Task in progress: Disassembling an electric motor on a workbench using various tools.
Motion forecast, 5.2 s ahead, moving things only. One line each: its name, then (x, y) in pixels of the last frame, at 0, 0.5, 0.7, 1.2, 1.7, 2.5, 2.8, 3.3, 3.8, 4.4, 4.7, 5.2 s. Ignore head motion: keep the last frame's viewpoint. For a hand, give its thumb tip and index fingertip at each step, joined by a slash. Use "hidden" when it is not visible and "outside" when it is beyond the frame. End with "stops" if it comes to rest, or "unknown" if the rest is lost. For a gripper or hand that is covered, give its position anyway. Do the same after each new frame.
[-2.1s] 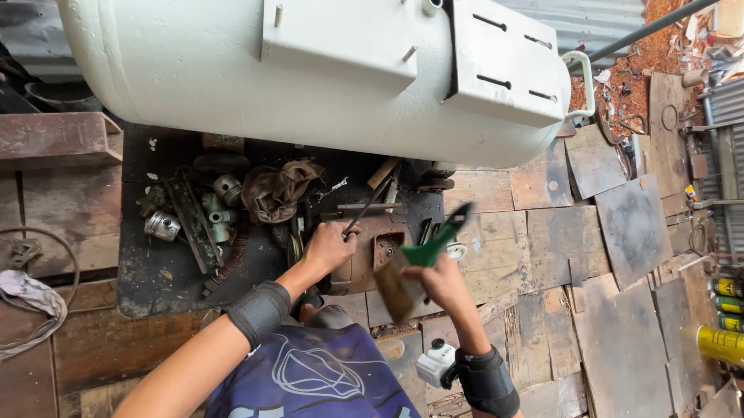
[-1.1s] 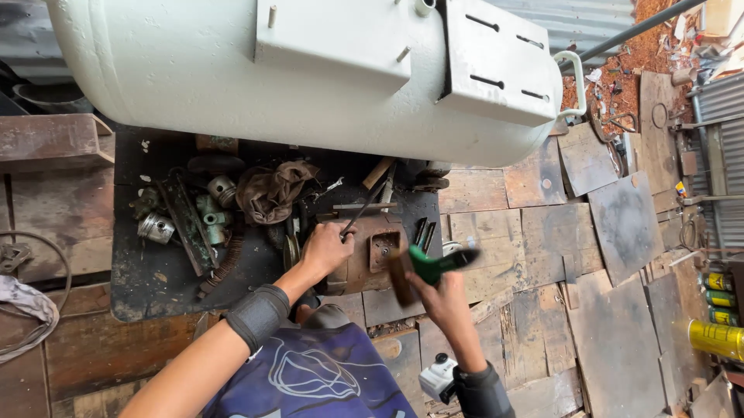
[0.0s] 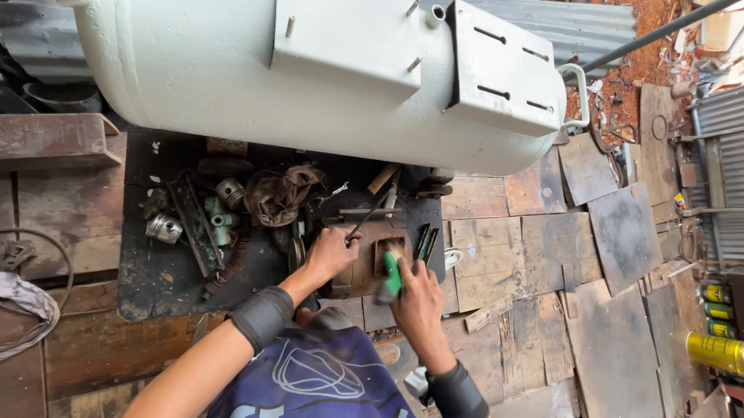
green-handled paintbrush: (392, 274) (429, 274) (420, 259) (415, 262) (408, 265) (390, 279) (388, 280) (386, 279) (381, 267) (404, 255) (427, 266) (412, 268)
right hand: (399, 293)/(399, 264) (417, 283)/(427, 283) (411, 269)/(425, 270) (412, 273)/(424, 273) (407, 280)/(411, 271) (393, 296)/(400, 262) (399, 293)/(403, 257) (391, 292)/(391, 250) (385, 280)/(387, 242) (404, 270)/(404, 246) (410, 274)/(412, 253) (396, 272)/(399, 251)

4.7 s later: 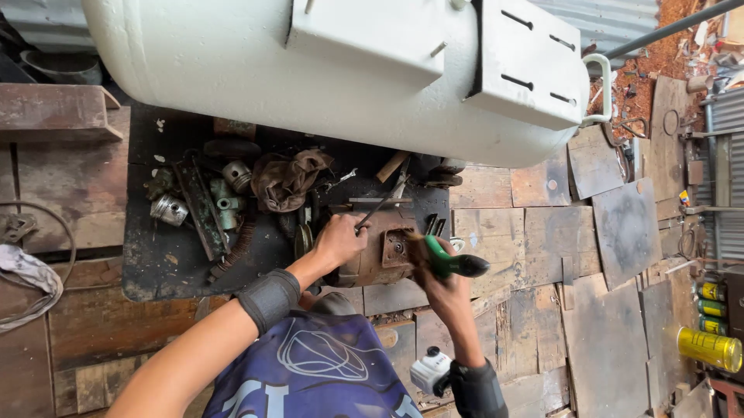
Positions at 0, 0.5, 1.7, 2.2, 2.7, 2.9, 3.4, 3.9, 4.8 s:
green-handled paintbrush: (438, 257) (422, 259) (449, 289) (437, 284) (434, 282) (432, 282) (431, 286) (428, 280) (411, 284)
blue-handled screwdriver: (364, 221) (363, 221) (381, 254) (385, 244) (386, 244) (385, 240) (386, 244) (382, 258) (366, 230)
left hand: (365, 230)/(368, 221) (365, 231)/(367, 222) (368, 289)/(364, 282) (378, 277)/(371, 270) (379, 274)/(369, 273) (382, 273)/(373, 269) (379, 271)/(373, 270) (368, 284)/(359, 280) (352, 253)/(358, 227)
right hand: (420, 265)/(423, 243) (406, 262)/(410, 240) (437, 293)/(445, 289) (425, 289)/(431, 282) (421, 288)/(426, 283) (419, 286)/(425, 281) (420, 295)/(422, 286) (418, 292)/(419, 282) (399, 297)/(407, 285)

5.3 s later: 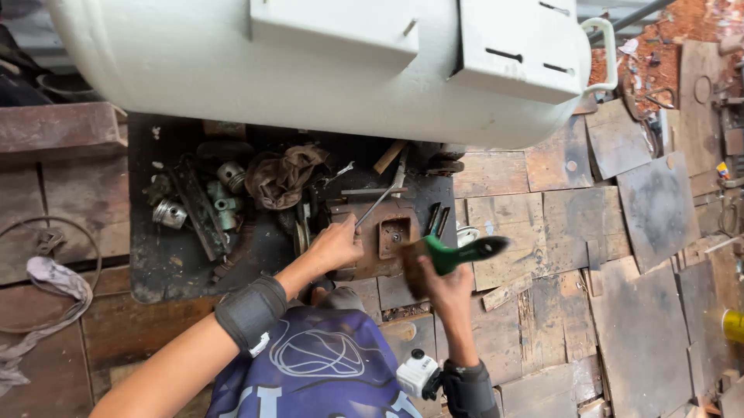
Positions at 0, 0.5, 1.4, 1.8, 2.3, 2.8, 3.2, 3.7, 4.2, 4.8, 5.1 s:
green-handled paintbrush: (442, 257) (423, 259) (423, 251) (448, 242) (415, 247) (441, 220) (423, 227) (429, 221) (435, 218) (427, 215) (421, 217)
right hand: (422, 259)/(423, 249) (401, 266)/(408, 256) (403, 267)/(406, 253) (429, 250)/(441, 232) (409, 272)/(423, 230) (426, 230)/(453, 204) (414, 242)/(434, 214) (419, 237)/(432, 217) (419, 228)/(441, 205) (413, 227)/(429, 214) (407, 232)/(420, 214)

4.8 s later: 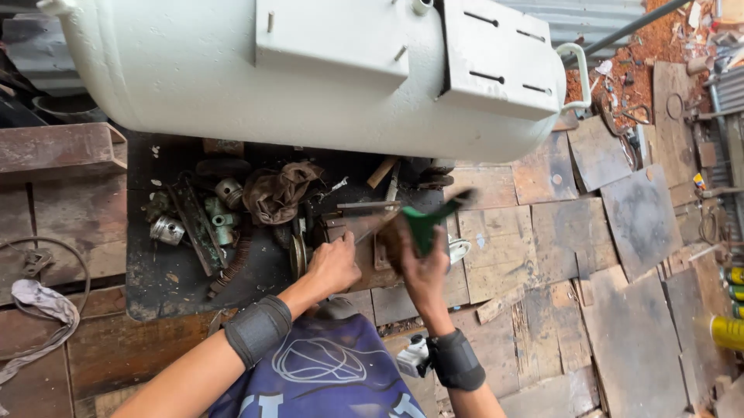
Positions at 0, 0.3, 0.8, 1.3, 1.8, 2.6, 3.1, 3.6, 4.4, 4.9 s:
green-handled paintbrush: (420, 226) (414, 228) (436, 244) (431, 261) (415, 236) (406, 209) stops
blue-handled screwdriver: (357, 242) (352, 235) (350, 233) (351, 233) (336, 260) (455, 250) (449, 285) (457, 273) (448, 242) (465, 255)
left hand: (350, 266)/(345, 243) (350, 258)/(342, 241) (347, 254)/(340, 241) (351, 245)/(341, 238) (341, 269)/(331, 273) (463, 256)/(451, 250) (388, 278)/(389, 222) (396, 269)/(390, 222) (398, 267)/(401, 240) (398, 267)/(399, 236)
right hand: (406, 238)/(421, 225) (401, 243)/(413, 226) (417, 251)/(425, 239) (426, 280)/(426, 257) (416, 251)/(424, 237) (460, 289)/(445, 265) (468, 307)/(463, 294) (477, 290)/(469, 268) (463, 250)/(464, 242) (508, 269)/(477, 255)

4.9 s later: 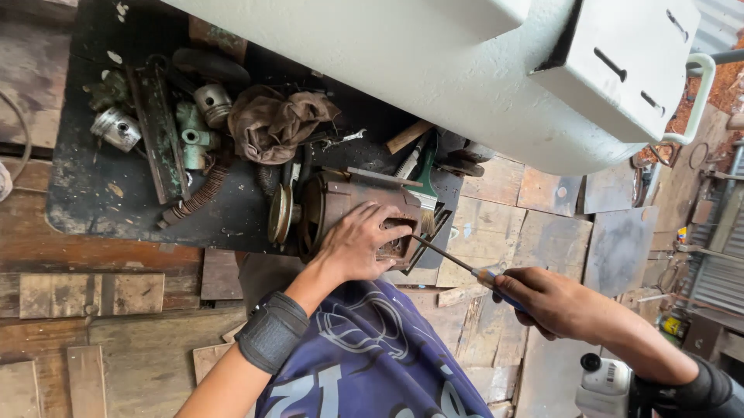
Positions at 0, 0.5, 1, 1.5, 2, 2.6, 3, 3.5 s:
blue-handled screwdriver: (477, 273) (469, 258) (468, 248) (478, 243) (474, 240) (492, 266) (472, 259) (446, 239)
left hand: (394, 261)/(408, 227) (394, 260)/(408, 224) (398, 258)/(414, 220) (399, 257)/(415, 224) (397, 254)/(411, 224) (387, 260)/(407, 203) (312, 207)/(314, 195) (299, 253)/(296, 241)
right hand: (520, 308)/(491, 278) (492, 255)/(497, 283) (487, 248)/(472, 257) (505, 248)/(490, 254) (498, 242)/(482, 241) (503, 274)/(490, 258) (458, 268)/(459, 254) (431, 248)/(436, 240)

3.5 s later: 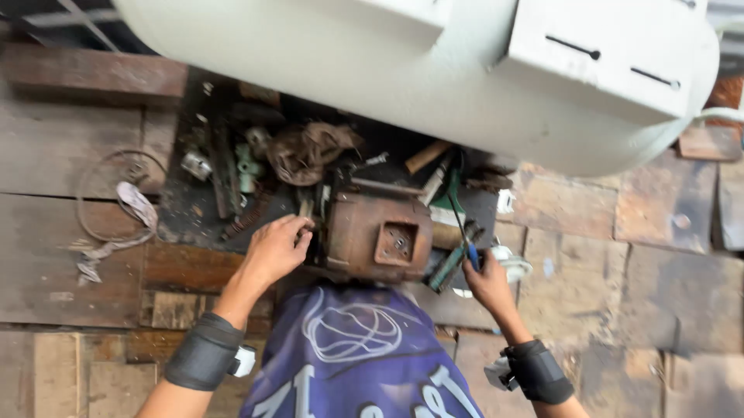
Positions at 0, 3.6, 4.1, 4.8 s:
blue-handled screwdriver: (467, 243) (478, 213) hidden hidden
black and yellow screwdriver: hidden (627, 312) outside (517, 411)
left hand: (309, 235)/(309, 226) (291, 269)/(283, 258) (445, 336)/(468, 275) (454, 340)/(461, 291)
right hand: (465, 260)/(474, 254) (611, 325)/(624, 313) outside/(547, 394) outside/(527, 391)

